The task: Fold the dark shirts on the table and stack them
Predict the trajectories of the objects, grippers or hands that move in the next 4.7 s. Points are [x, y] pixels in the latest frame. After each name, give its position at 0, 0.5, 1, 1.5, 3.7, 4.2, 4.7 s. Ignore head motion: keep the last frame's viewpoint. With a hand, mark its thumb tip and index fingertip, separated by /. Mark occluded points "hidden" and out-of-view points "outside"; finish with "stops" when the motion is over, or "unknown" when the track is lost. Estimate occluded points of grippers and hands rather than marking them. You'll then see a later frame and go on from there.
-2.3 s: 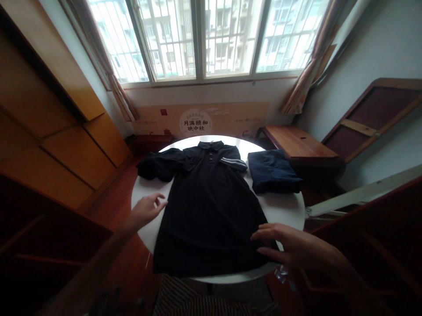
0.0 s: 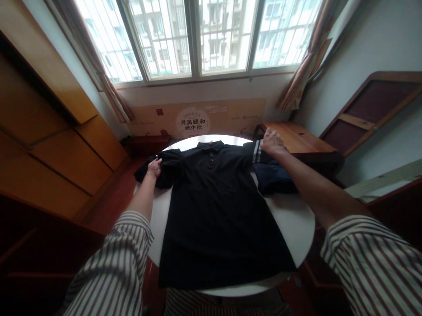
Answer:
black polo shirt with white sleeve stripes: [216, 207] [214, 210] [217, 209] [217, 208] [218, 127] [220, 148] [218, 202]
right hand: [261, 140]/[267, 132] [261, 269]/[253, 249] [248, 267]/[235, 263] [238, 255]/[222, 246] [305, 94]/[299, 112] unknown

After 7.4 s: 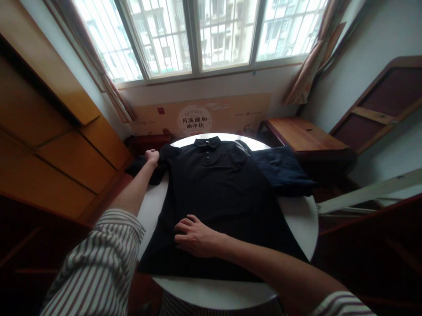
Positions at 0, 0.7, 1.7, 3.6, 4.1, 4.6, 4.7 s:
left hand: [160, 151]/[158, 148] [160, 269]/[168, 261] [133, 281]/[147, 269] [223, 192]/[224, 182] stops
right hand: [179, 249]/[177, 244] [237, 274]/[220, 258] [303, 263]/[273, 249] [256, 141]/[257, 138] unknown

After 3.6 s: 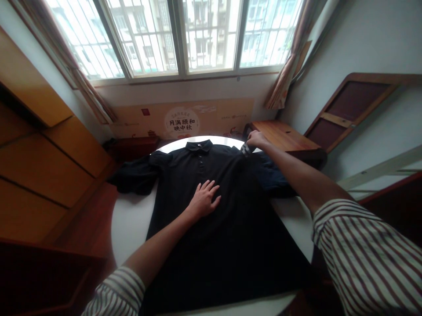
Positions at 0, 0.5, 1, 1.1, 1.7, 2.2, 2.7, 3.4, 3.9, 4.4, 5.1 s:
left hand: [221, 198]/[220, 187] [221, 198]/[220, 187] [220, 198]/[220, 187] [220, 198]/[220, 187] [221, 198]/[220, 187] [220, 198]/[220, 187] [222, 204]/[225, 199] outside/[202, 299] [166, 297]/[187, 282] [150, 300]/[164, 297] [137, 307]/[158, 302]

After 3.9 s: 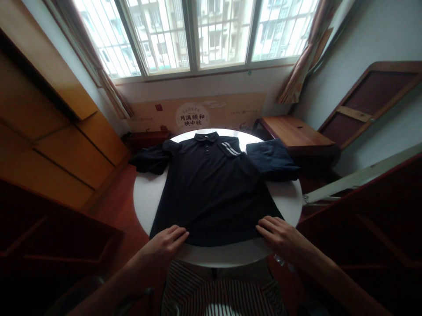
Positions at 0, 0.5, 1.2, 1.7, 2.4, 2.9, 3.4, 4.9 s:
left hand: [174, 244]/[190, 237] [162, 246]/[173, 245] [153, 248]/[168, 247] [148, 257]/[150, 263] [192, 165]/[192, 160] unknown
right hand: [268, 232]/[256, 231] [293, 240]/[282, 243] [245, 250]/[244, 250] [259, 254]/[261, 261] [197, 178]/[195, 172] [223, 233]/[214, 206] [195, 254]/[200, 243] [244, 216]/[241, 202]

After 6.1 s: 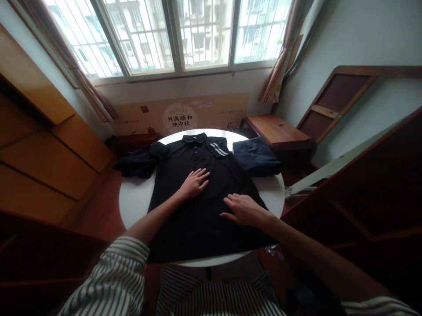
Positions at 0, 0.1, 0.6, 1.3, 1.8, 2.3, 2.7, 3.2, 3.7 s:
right hand: [223, 212]/[228, 206] [225, 212]/[227, 210] [235, 210]/[238, 212] [253, 213]/[257, 218] [190, 212]/[186, 198] [169, 249]/[156, 227] unknown

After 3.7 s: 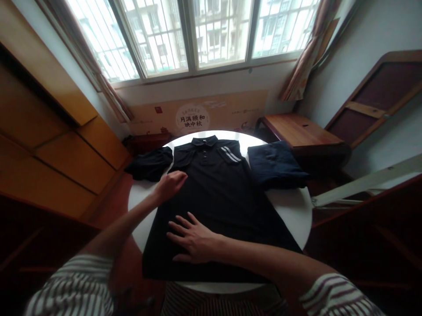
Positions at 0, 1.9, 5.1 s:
black polo shirt with white sleeve stripes: [212, 202] [209, 206] [213, 178]
left hand: [186, 179]/[187, 179] [118, 280]/[129, 277] [131, 161]/[133, 162]
right hand: [176, 264]/[167, 237] [308, 299]/[287, 292] [291, 147]/[290, 144]

